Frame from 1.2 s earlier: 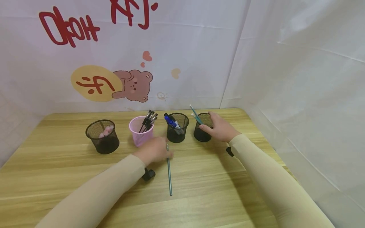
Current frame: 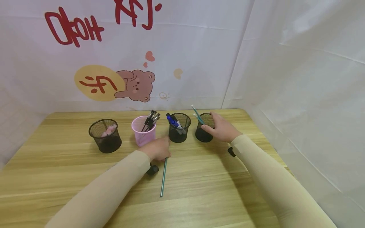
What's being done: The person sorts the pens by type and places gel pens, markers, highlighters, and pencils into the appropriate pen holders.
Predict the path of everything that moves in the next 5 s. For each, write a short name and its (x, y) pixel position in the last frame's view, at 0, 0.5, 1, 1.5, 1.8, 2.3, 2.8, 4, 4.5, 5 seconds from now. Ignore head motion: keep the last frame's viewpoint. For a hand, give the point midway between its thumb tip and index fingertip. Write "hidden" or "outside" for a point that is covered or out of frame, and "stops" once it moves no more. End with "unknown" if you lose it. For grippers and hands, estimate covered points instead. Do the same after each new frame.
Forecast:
green pencil: (164, 173) (165, 174) (164, 175) (168, 169) (170, 166) (174, 160) (177, 154) (180, 131) (180, 120) (180, 114)
left hand: (170, 151) (167, 150) (168, 154) (171, 145) (172, 142) (173, 137) (171, 131) (165, 116) (162, 110) (163, 106)

